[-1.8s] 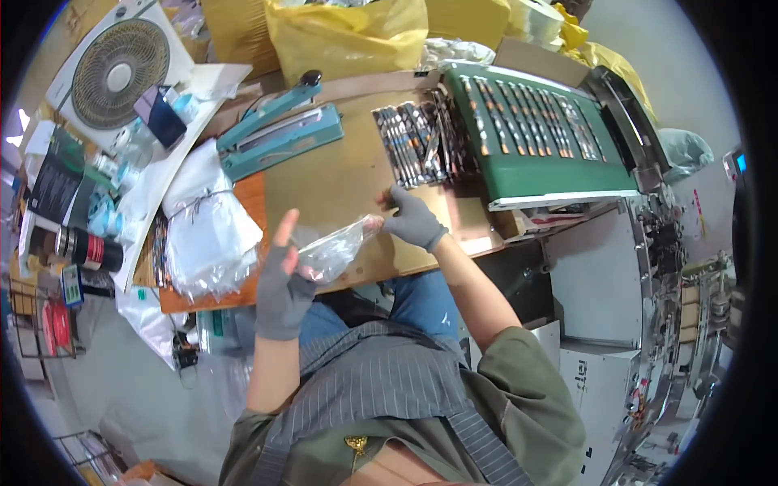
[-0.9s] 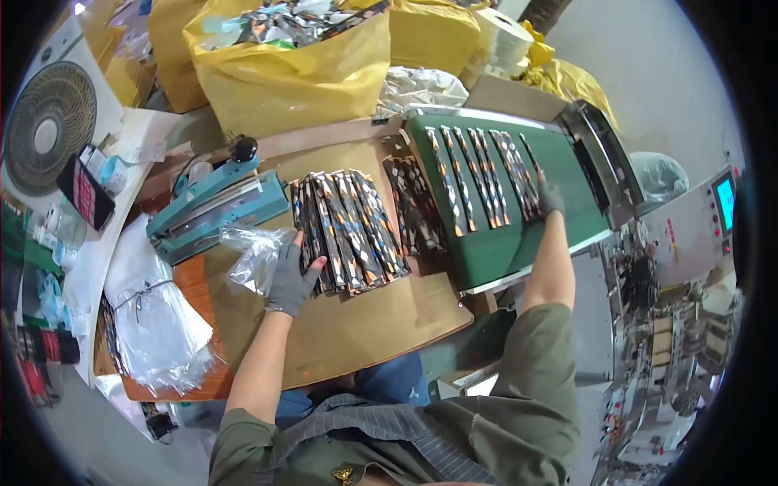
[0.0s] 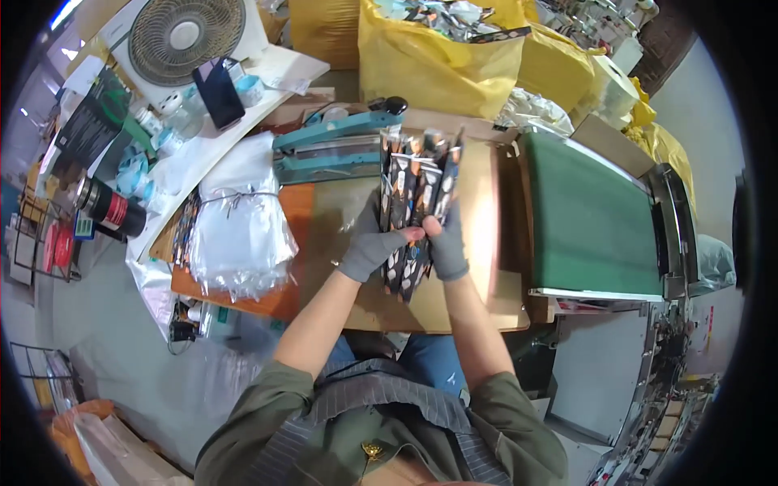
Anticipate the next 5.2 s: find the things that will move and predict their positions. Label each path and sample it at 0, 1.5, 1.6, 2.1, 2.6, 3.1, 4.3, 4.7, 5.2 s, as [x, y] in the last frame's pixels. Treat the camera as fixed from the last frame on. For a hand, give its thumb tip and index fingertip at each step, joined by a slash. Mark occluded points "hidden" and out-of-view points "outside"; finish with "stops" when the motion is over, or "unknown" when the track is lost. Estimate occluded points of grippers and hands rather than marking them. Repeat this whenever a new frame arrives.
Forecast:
clear plastic bag: [353, 219] [388, 335] [385, 338] [370, 351] [421, 250] [418, 292] [332, 205] [339, 209] [314, 237]
bundle of wrapped straws: [416, 207] [388, 350] [383, 350] [374, 362] hidden hidden hidden hidden hidden
left hand: [419, 231]/[399, 186] [337, 337]/[330, 339] [335, 352]/[323, 353] [348, 393]/[334, 386] [344, 180]/[342, 185] [386, 222]/[387, 223] [334, 193]/[331, 191] [335, 190]/[331, 191] [242, 229]/[237, 226]
right hand: [423, 217]/[432, 182] [393, 376]/[369, 350] [393, 376]/[379, 343] [375, 391]/[372, 383] [484, 195]/[482, 191] [550, 209]/[566, 189] [388, 114]/[399, 122] [393, 122]/[407, 116] [413, 313]/[426, 285]

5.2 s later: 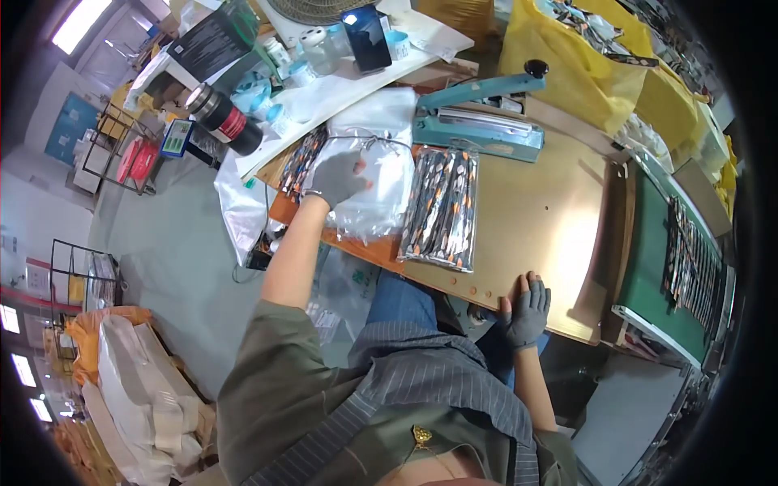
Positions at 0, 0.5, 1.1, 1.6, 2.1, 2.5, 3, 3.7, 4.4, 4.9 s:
clear plastic bag: [368, 182] [386, 198] [461, 316] [497, 254] [442, 197] [471, 187] [476, 170] [482, 170] [490, 180] [499, 198]
bundle of wrapped straws: [693, 265] [693, 265] [693, 265] [693, 265] [578, 230] [577, 229] [533, 210] [559, 215] [548, 220] [531, 227]
left hand: [367, 176]/[360, 171] [418, 224]/[420, 235] [381, 200]/[394, 222] [493, 225]/[501, 251] [494, 232]/[496, 222] [524, 220]/[517, 205] [530, 204]/[520, 179] [532, 205]/[522, 180] [539, 214]/[532, 191] [555, 199]/[536, 203]
right hand: [506, 300]/[525, 276] [496, 273]/[494, 260] [554, 256]/[542, 267] [519, 243]/[521, 244] [569, 160]/[570, 153] [614, 152]/[619, 154] [550, 190]/[567, 186] [553, 299]/[577, 276] [632, 233]/[654, 224] [544, 193]/[549, 194]

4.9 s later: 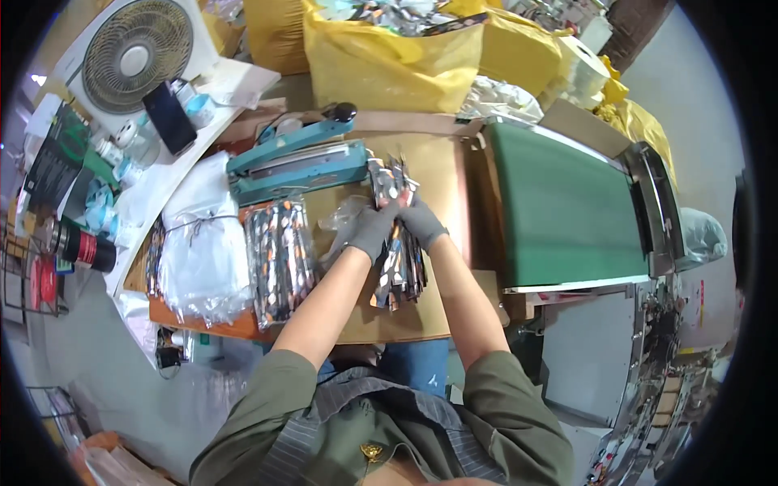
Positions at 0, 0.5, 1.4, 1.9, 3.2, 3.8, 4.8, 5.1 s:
clear plastic bag: [344, 225] [293, 209] [267, 353] [342, 377] [271, 310] [300, 235] [293, 259] [297, 260]
bundle of wrapped straws: [396, 233] [387, 226] [352, 396] [361, 375] hidden hidden hidden hidden
teal heat sealer: [298, 162] [298, 162] [298, 162] [298, 162] [298, 162] [280, 158] [300, 159] [300, 159]
left hand: [402, 203]/[387, 213] [381, 277]/[358, 191] [378, 347]/[392, 312] [375, 415]/[352, 409] [314, 272]/[307, 224] [272, 193]/[279, 191] [271, 225]/[256, 198] [277, 239]/[267, 212]
right hand: [387, 202]/[398, 197] [379, 276]/[408, 177] [333, 299]/[320, 254] [386, 380]/[399, 359] [329, 191]/[356, 196] [328, 129]/[336, 128] [616, 249]/[621, 253] [620, 231]/[625, 238]

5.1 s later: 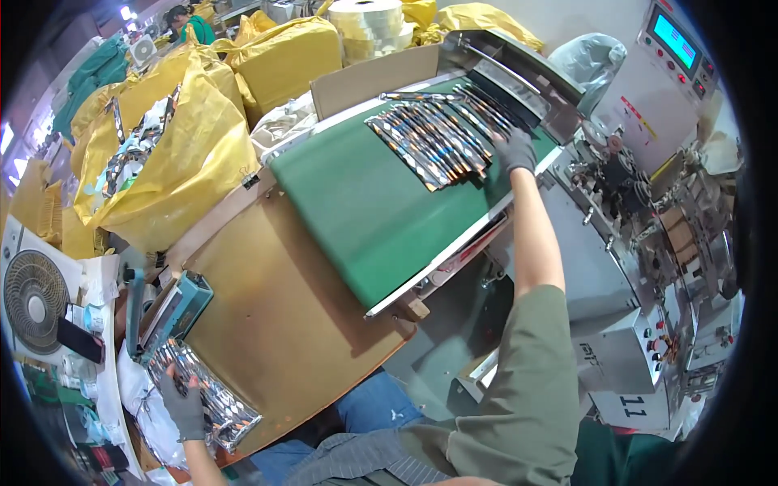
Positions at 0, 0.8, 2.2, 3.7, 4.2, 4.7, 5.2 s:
clear plastic bag: [207, 392] [174, 429] outside outside hidden hidden hidden
few wrapped straws: [489, 115] [339, 457] hidden hidden hidden hidden hidden
left hand: [189, 384]/[169, 369] [317, 458]/[332, 443] outside outside outside outside outside
right hand: [490, 139]/[503, 139] [293, 379]/[276, 374] outside outside outside outside outside

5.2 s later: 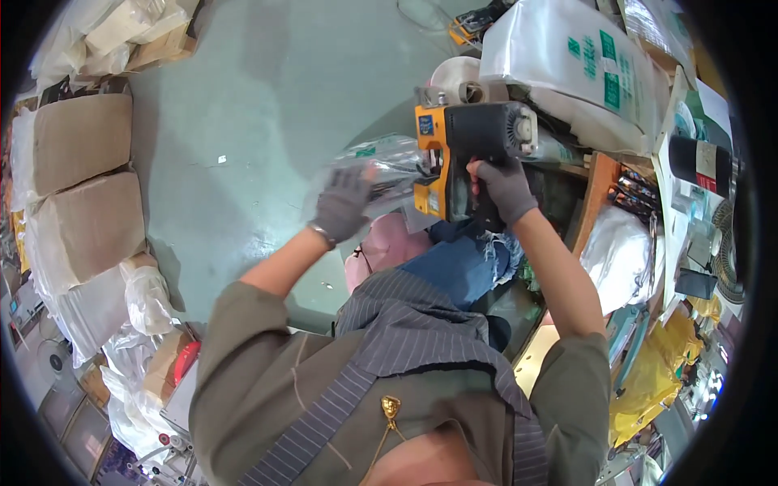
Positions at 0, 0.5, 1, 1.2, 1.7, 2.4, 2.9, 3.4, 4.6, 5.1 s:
bundle of wrapped straws: hidden hidden hidden hidden hidden hidden [544, 394] [544, 394] [574, 411] [520, 405]
large clear bag with green print: [377, 176] [348, 202] [395, 175] [384, 177] [387, 173] [390, 169] outside outside stops
black and orange bag stitcher: [464, 152] [394, 175] [331, 214] [314, 227] [378, 169] [490, 90] stops
left hand: [375, 198]/[374, 180] [350, 231]/[348, 228] [320, 245]/[319, 241] [304, 285]/[303, 284] [347, 213]/[340, 194] [371, 193]/[360, 197] outside [520, 25]/[520, 33] [556, 420]/[583, 404] [542, 410]/[539, 400]
right hand: [467, 170]/[470, 168] [410, 191]/[413, 189] [349, 227]/[355, 225] [322, 248]/[325, 243] [379, 191]/[382, 189] [484, 116]/[498, 107] [534, 305]/[539, 299] [536, 374]/[549, 375] [559, 428]/[576, 421] [564, 412]/[575, 390]

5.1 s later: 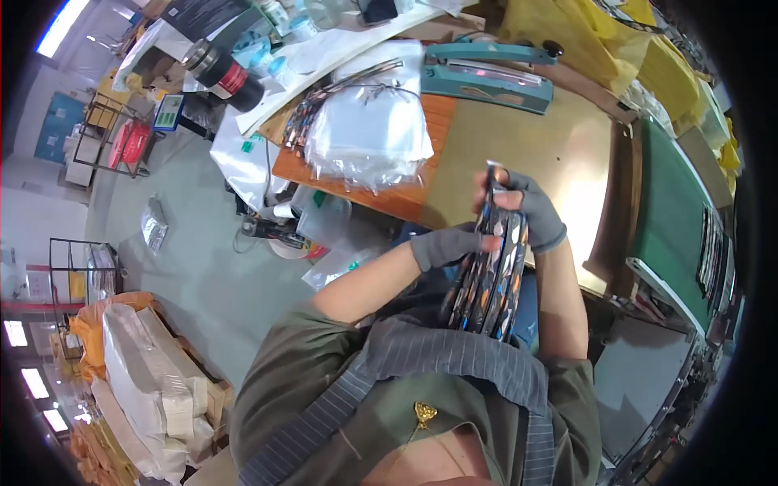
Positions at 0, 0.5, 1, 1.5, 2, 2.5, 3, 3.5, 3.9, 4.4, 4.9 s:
clear plastic bag: [368, 136] [359, 136] [464, 161] [499, 248] [558, 161] [545, 181] [510, 167] [486, 144] [473, 125] [463, 132] [463, 132]
bundle of wrapped straws: [492, 261] [476, 263] [498, 279] [498, 283] hidden hidden hidden hidden hidden hidden hidden
small bunch of wrapped straws: [353, 83] [353, 83] [353, 83] [353, 83] [353, 83] [353, 83] [353, 83] [353, 83] [353, 83] [355, 95] [396, 88]
left hand: [494, 234]/[509, 223] [386, 105]/[392, 122] [524, 155]/[511, 162] [509, 276]/[490, 274] [536, 85]/[522, 87] [554, 138]/[555, 135] [569, 121]/[577, 120] [491, 132]/[485, 128] [477, 111]/[470, 112] [332, 101]/[344, 78] [397, 97]/[395, 94]
right hand: [503, 196]/[485, 172] [486, 187]/[467, 176] [531, 202]/[512, 175] [528, 269]/[538, 269] [617, 146]/[611, 147] [609, 154]/[605, 148] [568, 147]/[575, 129] [536, 37]/[550, 40] [530, 62]/[534, 64] [532, 64]/[545, 66] [503, 126]/[515, 108]

